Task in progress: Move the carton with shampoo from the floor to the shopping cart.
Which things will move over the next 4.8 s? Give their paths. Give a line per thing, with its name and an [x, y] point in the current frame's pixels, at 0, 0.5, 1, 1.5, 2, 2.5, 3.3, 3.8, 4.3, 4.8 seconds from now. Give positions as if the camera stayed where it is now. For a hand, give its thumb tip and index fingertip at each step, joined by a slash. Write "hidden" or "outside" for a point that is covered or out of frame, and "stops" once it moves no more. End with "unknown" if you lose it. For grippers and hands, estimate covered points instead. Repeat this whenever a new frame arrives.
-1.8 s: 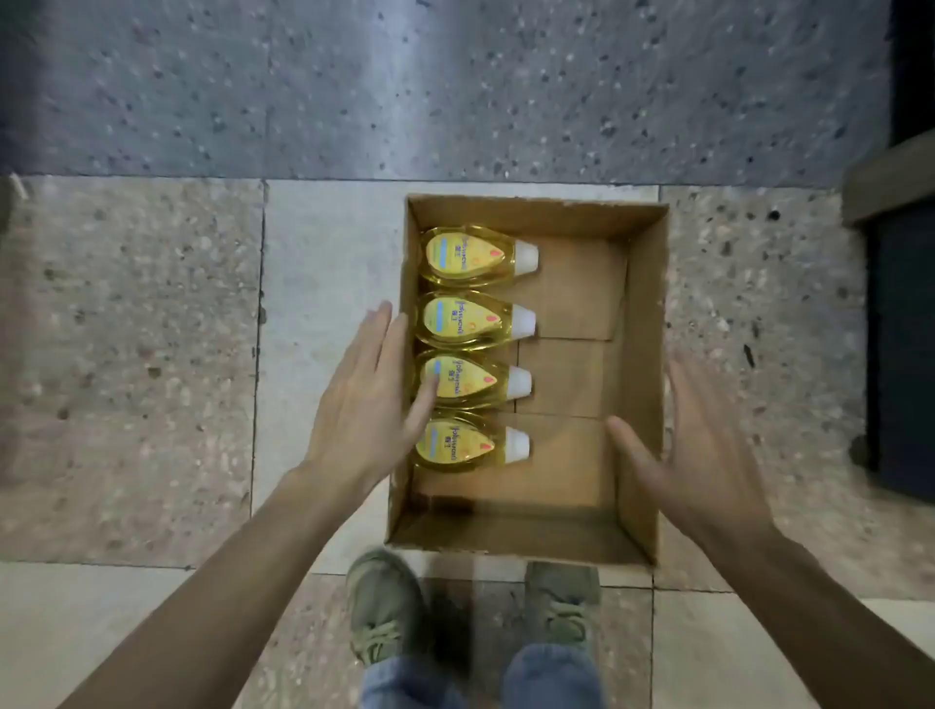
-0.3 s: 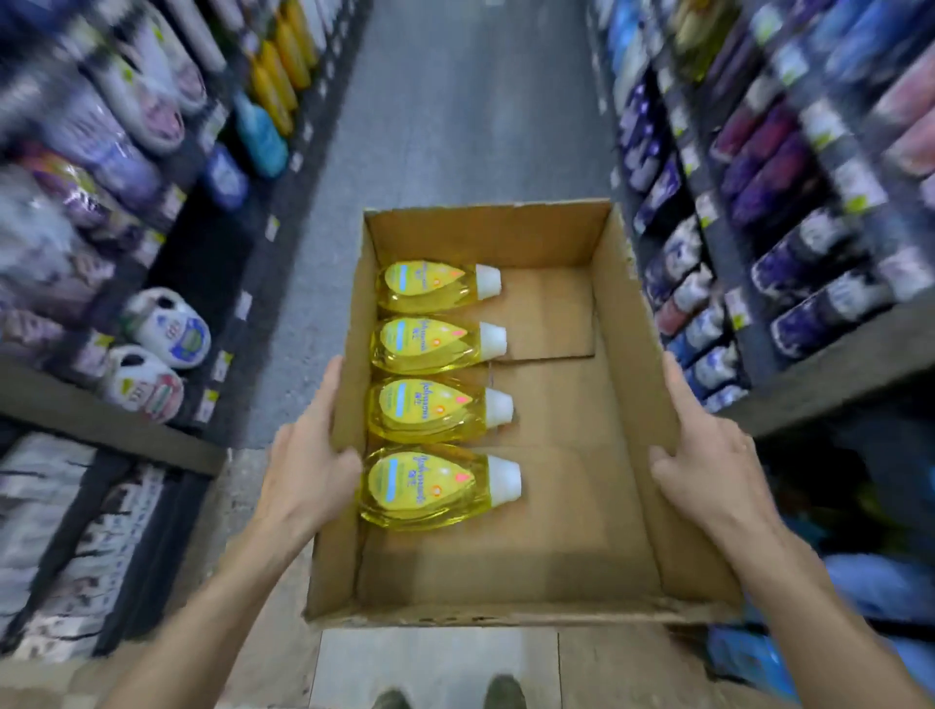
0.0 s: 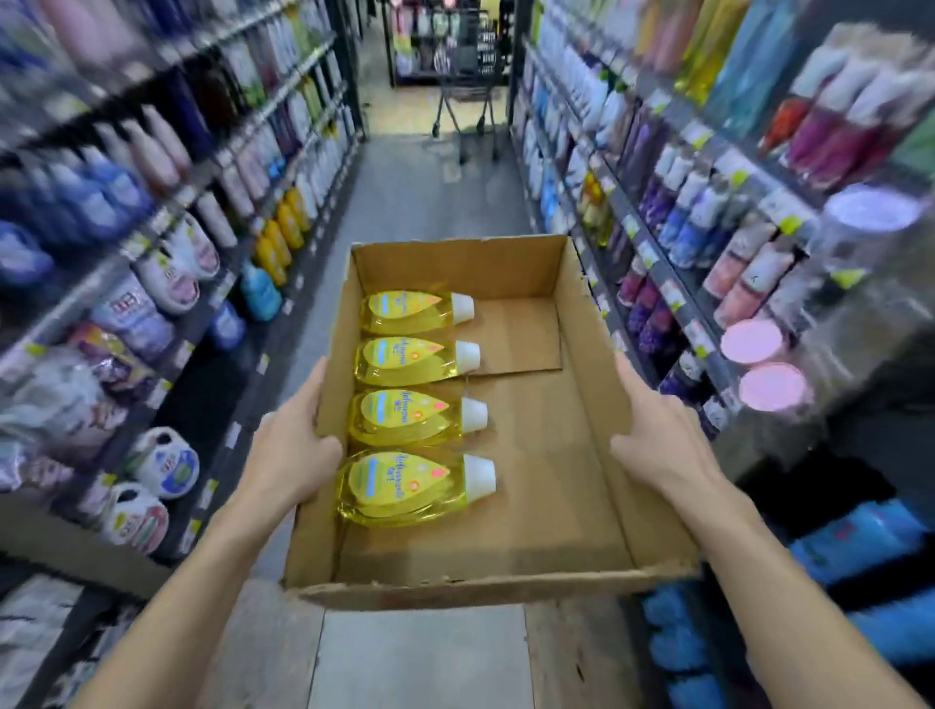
open brown cardboard carton: [479, 424] [464, 262] [464, 143] [480, 60] [464, 26] [472, 8] outside [468, 1] [470, 10] [470, 48]
yellow shampoo bottle with white cap: [413, 308] [421, 177] [433, 90] [453, 22] outside outside outside outside outside [456, 35]
yellow shampoo bottle with white cap: [412, 358] [416, 208] [430, 107] [453, 33] [445, 5] outside outside outside [457, 0] [459, 40]
yellow shampoo bottle with white cap: [412, 414] [414, 249] [428, 135] [452, 56] [444, 23] [457, 7] outside [458, 4] [459, 15] [460, 56]
yellow shampoo bottle with white cap: [411, 484] [407, 276] [427, 144] [453, 59] [443, 23] [457, 7] outside [460, 3] [461, 14] [464, 55]
left hand: [328, 446]/[327, 350] [345, 249]/[355, 180] [381, 128]/[388, 88] [417, 49]/[422, 20] [416, 16]/outside outside outside outside [451, 8]/outside [454, 49]/[449, 43]
right hand: [628, 440]/[617, 338] [589, 265]/[579, 192] [546, 135]/[540, 86] [540, 48]/[530, 15] [506, 14]/outside [510, 2]/outside outside outside [491, 10]/outside [489, 46]/[488, 36]

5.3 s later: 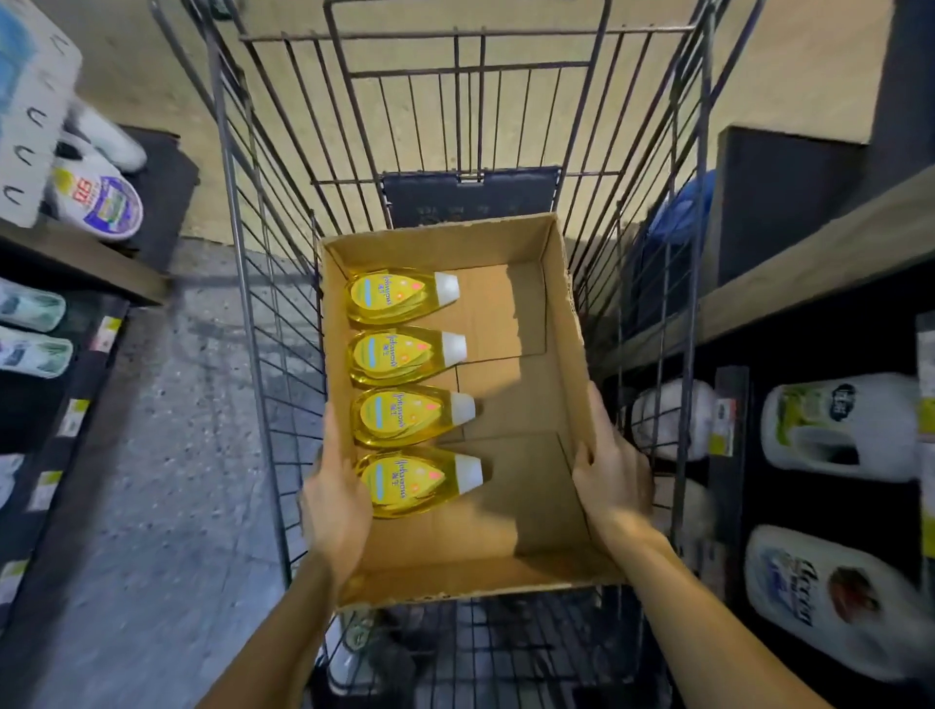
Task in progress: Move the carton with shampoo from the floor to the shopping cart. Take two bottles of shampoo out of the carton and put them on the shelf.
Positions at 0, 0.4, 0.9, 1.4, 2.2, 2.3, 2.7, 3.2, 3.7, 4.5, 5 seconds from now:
open brown cardboard carton: [465, 409] [468, 447] [471, 437] [462, 443] stops
yellow shampoo bottle with white cap: [399, 294] [415, 345] [412, 342] [412, 334] [429, 346] [432, 357] [437, 373] outside hidden hidden hidden
yellow shampoo bottle with white cap: [402, 354] [416, 395] [416, 391] [428, 386] [413, 390] [416, 396] [440, 433] outside hidden hidden hidden
yellow shampoo bottle with white cap: [408, 414] [419, 446] [422, 443] [425, 451] stops
yellow shampoo bottle with white cap: [413, 479] [422, 503] [432, 497] stops
left hand: [341, 477]/[321, 403] [367, 500]/[354, 431] [393, 494]/[356, 445] [415, 367]/[413, 369] [426, 370]/[437, 332] [425, 370]/[438, 333] [450, 394]/[460, 372] outside unknown
right hand: [585, 445]/[601, 378] [566, 470]/[575, 412] [565, 471]/[578, 412] [483, 423]/[500, 425] [412, 383]/[443, 408] [413, 383]/[449, 407] [439, 418]/[476, 434] outside unknown

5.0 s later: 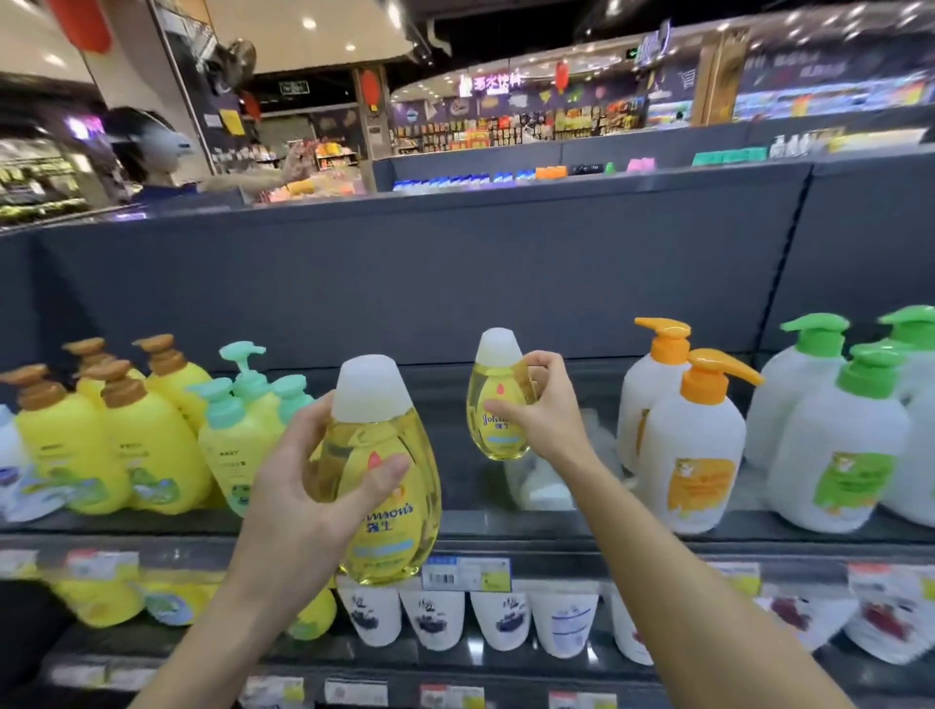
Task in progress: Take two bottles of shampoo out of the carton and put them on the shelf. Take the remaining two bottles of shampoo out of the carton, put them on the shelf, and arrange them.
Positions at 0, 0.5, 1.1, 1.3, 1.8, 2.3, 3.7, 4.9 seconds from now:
yellow shampoo bottle with white cap: [375, 475] [393, 440] [434, 409] [434, 419] [432, 411] [431, 411] hidden hidden
left hand: [402, 474]/[380, 405] [415, 436]/[392, 374] [450, 403]/[434, 360] [449, 412]/[432, 371] [438, 405]/[426, 378] [446, 405]/[390, 357] outside outside
right hand: [486, 410]/[521, 369] [488, 422]/[519, 383] [520, 510]/[555, 472] [523, 511]/[558, 494] [528, 506]/[561, 503] [530, 508]/[563, 504] outside outside

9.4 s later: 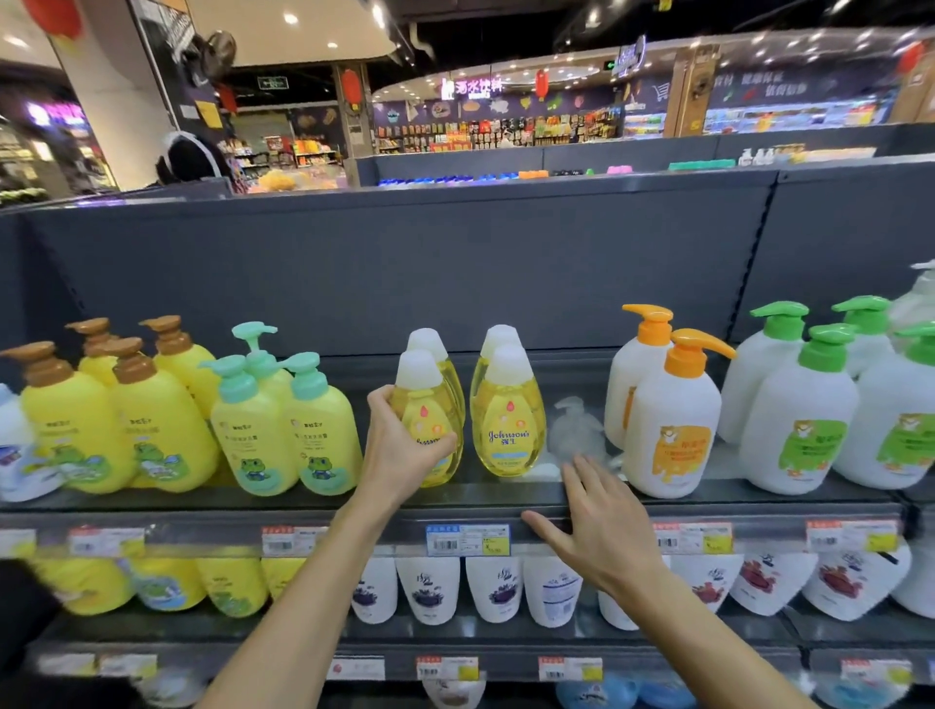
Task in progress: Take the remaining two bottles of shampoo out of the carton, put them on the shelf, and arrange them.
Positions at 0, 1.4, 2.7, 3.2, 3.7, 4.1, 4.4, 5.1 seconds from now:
left hand: [457, 439]/[405, 393] [445, 387]/[379, 343] [462, 442]/[408, 376] [451, 457]/[413, 410] [450, 458]/[403, 386] [450, 444]/[401, 372] [441, 435]/[408, 386] [433, 279]/[433, 274]
right hand: [530, 505]/[577, 494] [494, 389]/[519, 375] [492, 416]/[512, 371] [502, 418]/[516, 375] [505, 420]/[514, 375] [506, 425]/[514, 376] [504, 423]/[513, 375] [510, 283]/[510, 279]

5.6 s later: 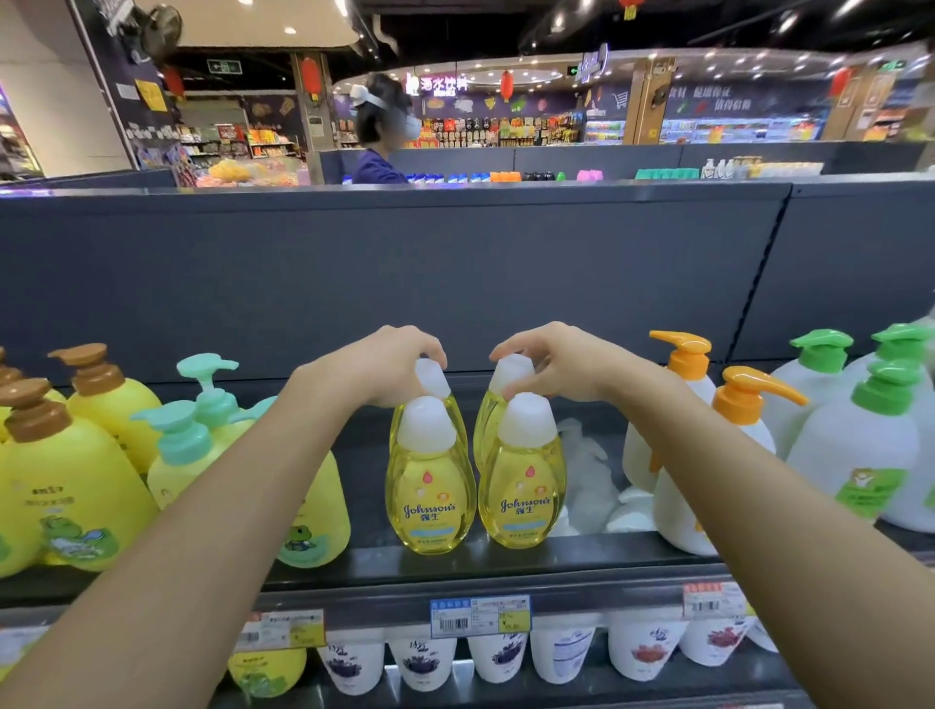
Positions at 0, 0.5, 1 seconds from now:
left hand: [436, 397]/[446, 369] [428, 403]/[448, 388] [433, 412]/[457, 389]
right hand: [499, 392]/[486, 360] [498, 397]/[481, 372] [514, 399]/[492, 380]

